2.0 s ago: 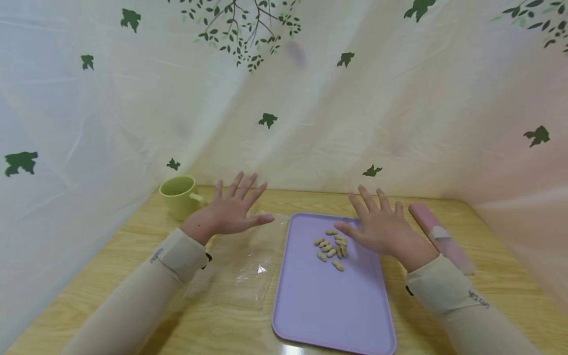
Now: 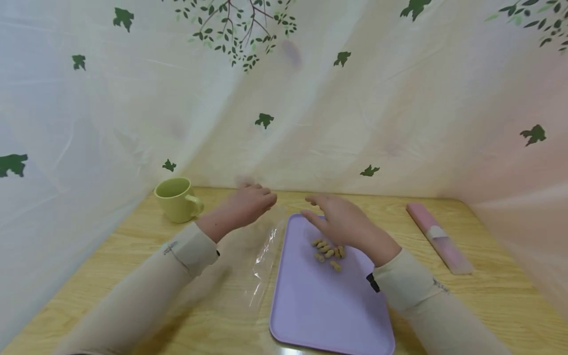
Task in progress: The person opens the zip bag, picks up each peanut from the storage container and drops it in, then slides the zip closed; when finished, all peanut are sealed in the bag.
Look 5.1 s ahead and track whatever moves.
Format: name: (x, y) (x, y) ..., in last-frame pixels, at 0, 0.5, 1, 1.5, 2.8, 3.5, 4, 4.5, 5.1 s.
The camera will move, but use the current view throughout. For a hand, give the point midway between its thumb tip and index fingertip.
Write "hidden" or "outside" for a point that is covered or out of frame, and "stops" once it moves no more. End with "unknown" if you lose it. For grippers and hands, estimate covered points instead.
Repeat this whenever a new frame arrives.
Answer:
clear plastic zip bag: (234, 256) (240, 269) (248, 282) (245, 279) (243, 256) (239, 249) (239, 245) stops
left hand: (269, 208) (275, 215) (286, 227) (282, 236) (261, 229) (262, 217) (266, 213) (273, 220) (266, 211)
right hand: (305, 207) (288, 218) (287, 220) (289, 218) (304, 225) (300, 234) (297, 239) (290, 232) (324, 213)

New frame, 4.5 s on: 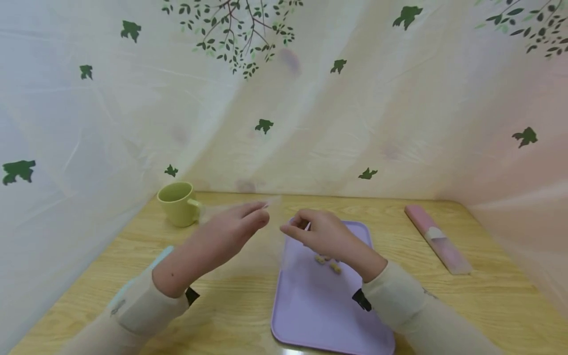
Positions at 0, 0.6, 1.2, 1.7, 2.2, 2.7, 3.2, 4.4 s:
peanut in shell: hidden (329, 235) (329, 235) (327, 235) (325, 236) (323, 221) (300, 220) (284, 248)
right hand: (288, 232) (322, 213) (331, 225) (327, 232) (325, 236) (323, 221) (303, 223) (325, 220)

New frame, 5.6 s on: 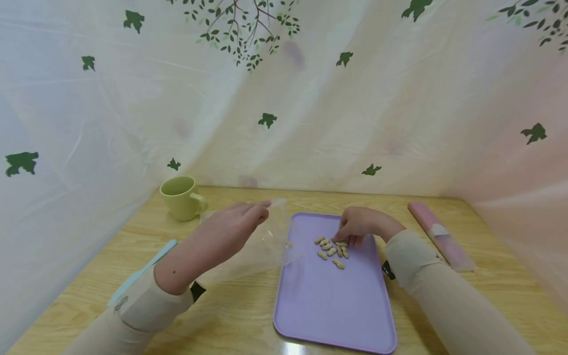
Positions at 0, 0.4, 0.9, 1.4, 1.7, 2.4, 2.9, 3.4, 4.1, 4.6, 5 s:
peanut in shell: (338, 240) (336, 237) (317, 217) (290, 220) (281, 219) hidden hidden hidden hidden hidden hidden
peanut in shell: (342, 244) (342, 244) (342, 244) (342, 244) (342, 244) (342, 244) (342, 244) (338, 244) (338, 242) (325, 215) (305, 219)
right hand: (339, 241) (340, 238) (319, 223) (295, 226) (295, 219) (331, 214) (343, 242) (340, 244) (339, 236) (325, 219) (308, 223)

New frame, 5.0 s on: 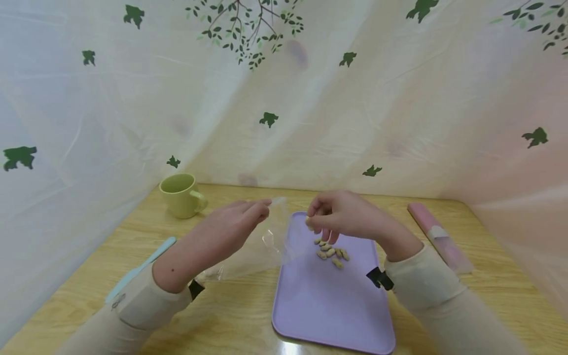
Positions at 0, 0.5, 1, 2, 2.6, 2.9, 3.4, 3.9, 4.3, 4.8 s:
peanut in shell: (308, 221) (289, 240) hidden hidden hidden hidden hidden hidden hidden hidden
peanut in shell: (344, 254) (344, 254) (344, 254) (344, 254) (343, 255) (340, 252) (325, 235) (305, 233) (299, 235) hidden
right hand: (309, 224) (295, 230) (310, 220) (348, 249) (343, 256) (343, 253) (327, 238) (307, 239) (302, 241) (303, 236)

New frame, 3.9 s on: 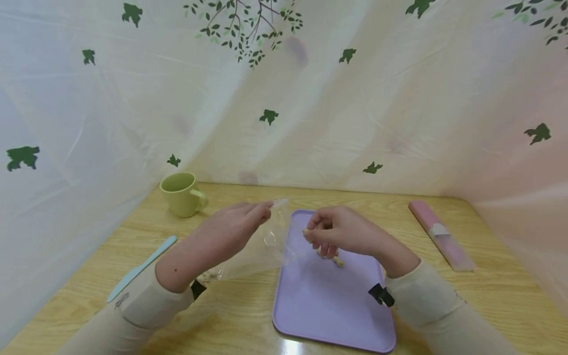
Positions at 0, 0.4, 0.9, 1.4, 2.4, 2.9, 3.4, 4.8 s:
right hand: (308, 238) (303, 240) (304, 234) (332, 224) (341, 247) (336, 250) (337, 250) (304, 238)

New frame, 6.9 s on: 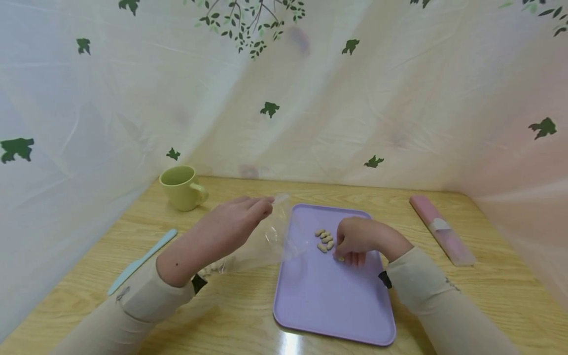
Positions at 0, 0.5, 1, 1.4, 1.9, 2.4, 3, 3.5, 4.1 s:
peanut in shell: (338, 257) (332, 246) (311, 232) (294, 241) hidden hidden hidden hidden hidden
peanut in shell: (325, 235) (325, 235) (325, 235) (325, 235) (325, 235) (325, 235) (322, 235) (321, 235) (313, 220)
right hand: (340, 257) (338, 251) (315, 236) (299, 238) (314, 229) (329, 236) (326, 238) (327, 239) (317, 224)

